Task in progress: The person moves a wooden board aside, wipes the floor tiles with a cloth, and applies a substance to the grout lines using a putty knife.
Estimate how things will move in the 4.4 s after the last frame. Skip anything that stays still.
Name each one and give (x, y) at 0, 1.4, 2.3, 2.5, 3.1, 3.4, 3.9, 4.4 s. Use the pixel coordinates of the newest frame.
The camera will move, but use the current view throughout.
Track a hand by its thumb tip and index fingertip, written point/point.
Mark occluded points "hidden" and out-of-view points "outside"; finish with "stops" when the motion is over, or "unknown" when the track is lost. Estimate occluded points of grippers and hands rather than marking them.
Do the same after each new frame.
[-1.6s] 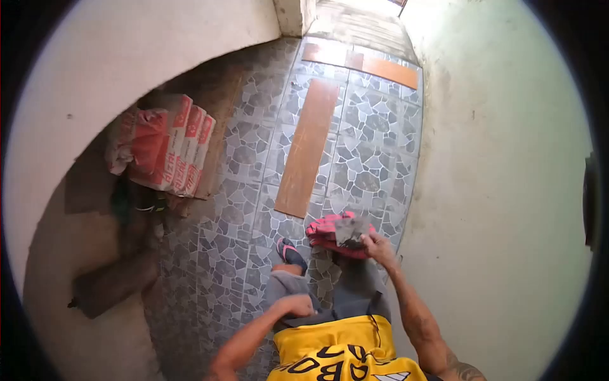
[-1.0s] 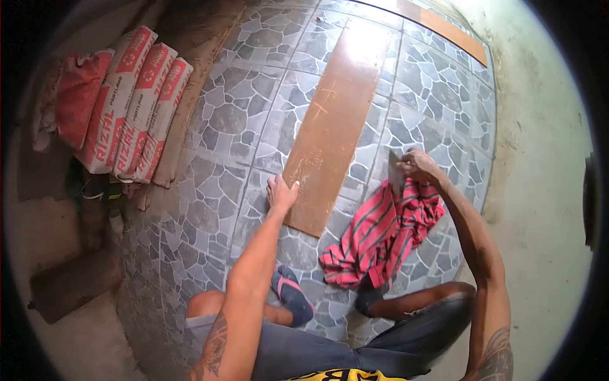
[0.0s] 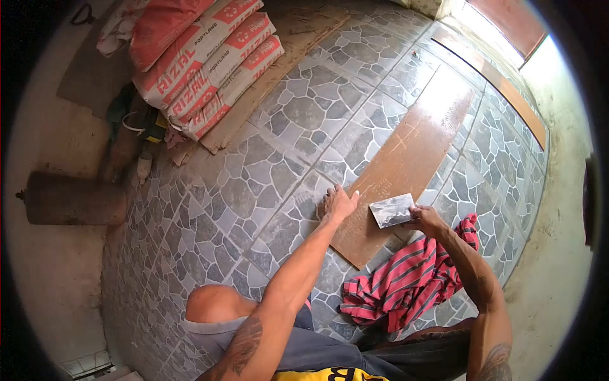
long brown wooden board: (407, 168) (247, 82) (244, 87) (245, 89) (240, 85) stops
flat metal putty knife: (393, 211) (382, 216) (375, 232) (374, 229) (331, 225) (323, 232) (311, 243) (309, 240)
red striped cloth: (409, 276) (409, 276) (409, 276) (409, 276) (409, 276) (409, 276) (400, 276) (427, 214)
left hand: (356, 194)/(339, 191) (201, 119)/(191, 120) (190, 128)/(183, 128) (189, 126)/(178, 123) (337, 223)/(339, 211) (322, 235)/(322, 230) (308, 245)/(307, 242) (305, 241)/(306, 240)
right hand: (411, 206)/(406, 212) (402, 209)/(397, 213) (396, 221)/(391, 231) (395, 219)/(390, 227) (346, 218)/(353, 224) (397, 255)/(413, 242) (361, 304)/(379, 276) (412, 234)/(418, 206)

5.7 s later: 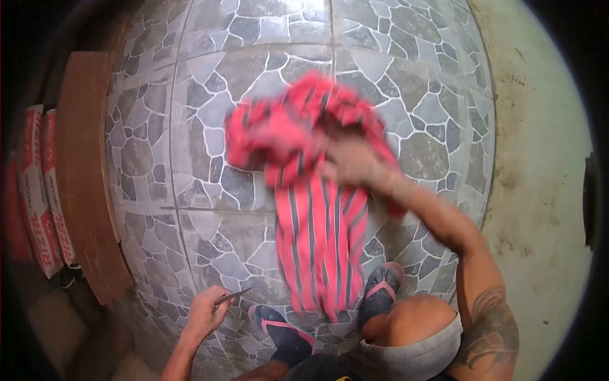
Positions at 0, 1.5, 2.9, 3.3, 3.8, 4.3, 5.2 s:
flat metal putty knife: (231, 296) (227, 287) (216, 374) (206, 367) (189, 357) (222, 375) (198, 363)
red striped cloth: (314, 186) (307, 240) (319, 244) (315, 141) (402, 203) (306, 226) (337, 216)
left hand: (231, 301)/(230, 298) (223, 293)/(225, 288) (203, 376)/(213, 370) (189, 376)/(197, 366) (200, 364)/(200, 359) (209, 376)/(226, 365) (189, 360)/(200, 357)
right hand: (319, 167)/(310, 134) (330, 293)/(318, 266) (335, 232)/(336, 201) (320, 103)/(324, 81) (456, 208)/(470, 191) (342, 231)/(341, 204) (395, 219)/(400, 197)

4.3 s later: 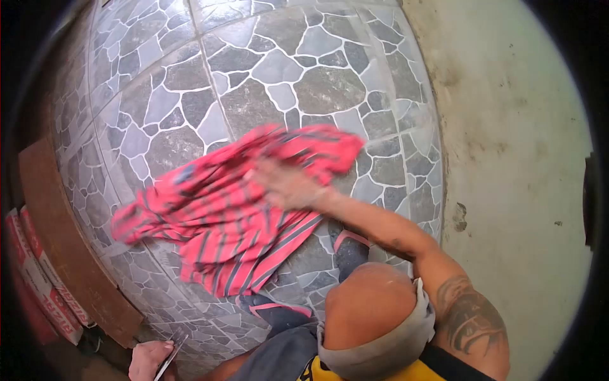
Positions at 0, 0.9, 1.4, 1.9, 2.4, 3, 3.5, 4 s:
flat metal putty knife: (170, 356) (160, 352) (156, 349) (146, 341) (137, 349) (136, 350) (153, 337) (159, 319)
red striped cloth: (243, 205) (277, 187) (250, 209) (290, 175) (355, 125) (330, 154) (274, 200) (384, 182)
left hand: (163, 359)/(166, 345) (155, 352)/(157, 345) (161, 346)/(156, 341) (149, 336)/(145, 334) (142, 344)/(137, 342) (143, 344)/(139, 344) (149, 339)/(148, 340) (156, 322)/(153, 322)
right hand: (267, 196)/(248, 171) (327, 163)/(322, 139) (265, 213)/(247, 195) (267, 199)/(265, 171) (392, 132)/(414, 123) (374, 157)/(383, 136) (294, 224)/(292, 210) (395, 251)/(411, 238)

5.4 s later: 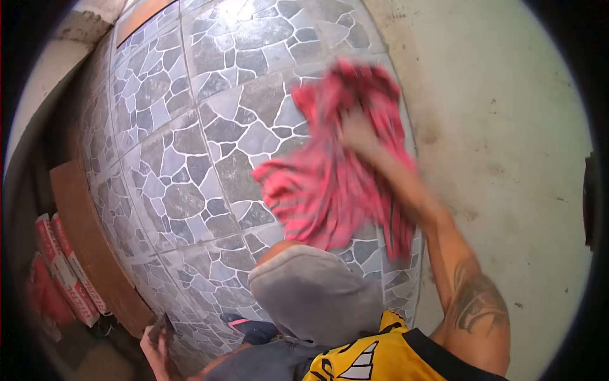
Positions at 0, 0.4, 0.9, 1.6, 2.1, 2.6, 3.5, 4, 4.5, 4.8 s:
flat metal putty knife: (162, 331) (131, 318) (137, 294) (151, 189) (156, 190) (177, 157) (179, 155) (168, 169) (187, 159) (172, 168)
red striped cloth: (341, 167) (368, 193) (379, 174) (351, 129) (363, 121) (376, 174) (372, 152) (357, 108) (378, 180) (364, 129)
left hand: (161, 331)/(161, 329) (132, 316)/(130, 310) (134, 291)/(130, 286) (148, 185)/(149, 182) (155, 187)/(157, 185) (178, 155)/(178, 153) (179, 153)/(180, 152) (168, 167)/(169, 166) (187, 156)/(187, 155) (171, 166)/(172, 165)
right hand: (334, 121)/(342, 102) (364, 234)/(363, 208) (352, 200)/(365, 184) (370, 135)/(382, 121) (369, 94)/(382, 74) (397, 209)/(401, 201) (396, 189)/(398, 184) (362, 66)/(363, 67) (398, 236)/(403, 219) (364, 91)/(371, 74)

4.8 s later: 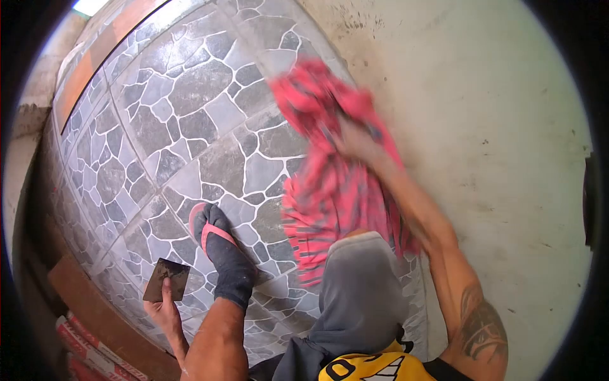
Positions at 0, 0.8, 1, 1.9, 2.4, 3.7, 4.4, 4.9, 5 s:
flat metal putty knife: (167, 281) (164, 281) (162, 277) (166, 273) (164, 286) (163, 287) (164, 297) (155, 298) (152, 302)
red striped cloth: (338, 171) (335, 172) (315, 137) (338, 181) (283, 151) (328, 220) (315, 192) (263, 181) (294, 175)
left hand: (165, 280)/(164, 276) (161, 280)/(161, 275) (159, 278)/(156, 269) (162, 272)/(160, 263) (161, 285)/(159, 278) (162, 287)/(160, 282) (163, 297)/(159, 291) (155, 298)/(151, 292) (150, 302)/(147, 296)
right hand: (328, 129)/(332, 104) (323, 118)/(324, 98) (319, 108)/(321, 92) (360, 214)/(369, 195) (269, 129)/(272, 118) (354, 255)/(355, 232) (331, 180)/(334, 157) (249, 157)/(249, 139) (308, 123)/(312, 102)

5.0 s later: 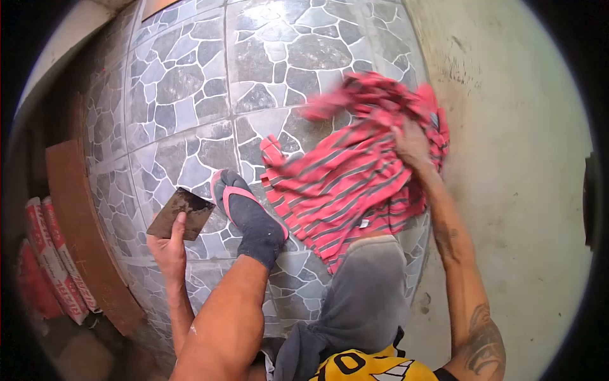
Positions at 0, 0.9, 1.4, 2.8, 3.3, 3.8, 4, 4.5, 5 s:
flat metal putty knife: (182, 215) (165, 231) (142, 278) hidden outside outside outside outside outside
red striped cloth: (360, 167) (363, 137) (365, 149) (402, 207) (398, 203) (401, 203) (402, 203) (395, 193) (263, 237)
left hand: (181, 214)/(179, 207) (162, 230)/(161, 221) (137, 277)/(135, 270) unknown
right hand: (393, 131)/(401, 117) (328, 127)/(338, 129) (377, 137)/(388, 121) (384, 261)/(396, 240) (378, 262)/(388, 240) (376, 264)/(385, 242) (376, 265)/(383, 242) (378, 255)/(370, 235) (260, 274)/(247, 261)

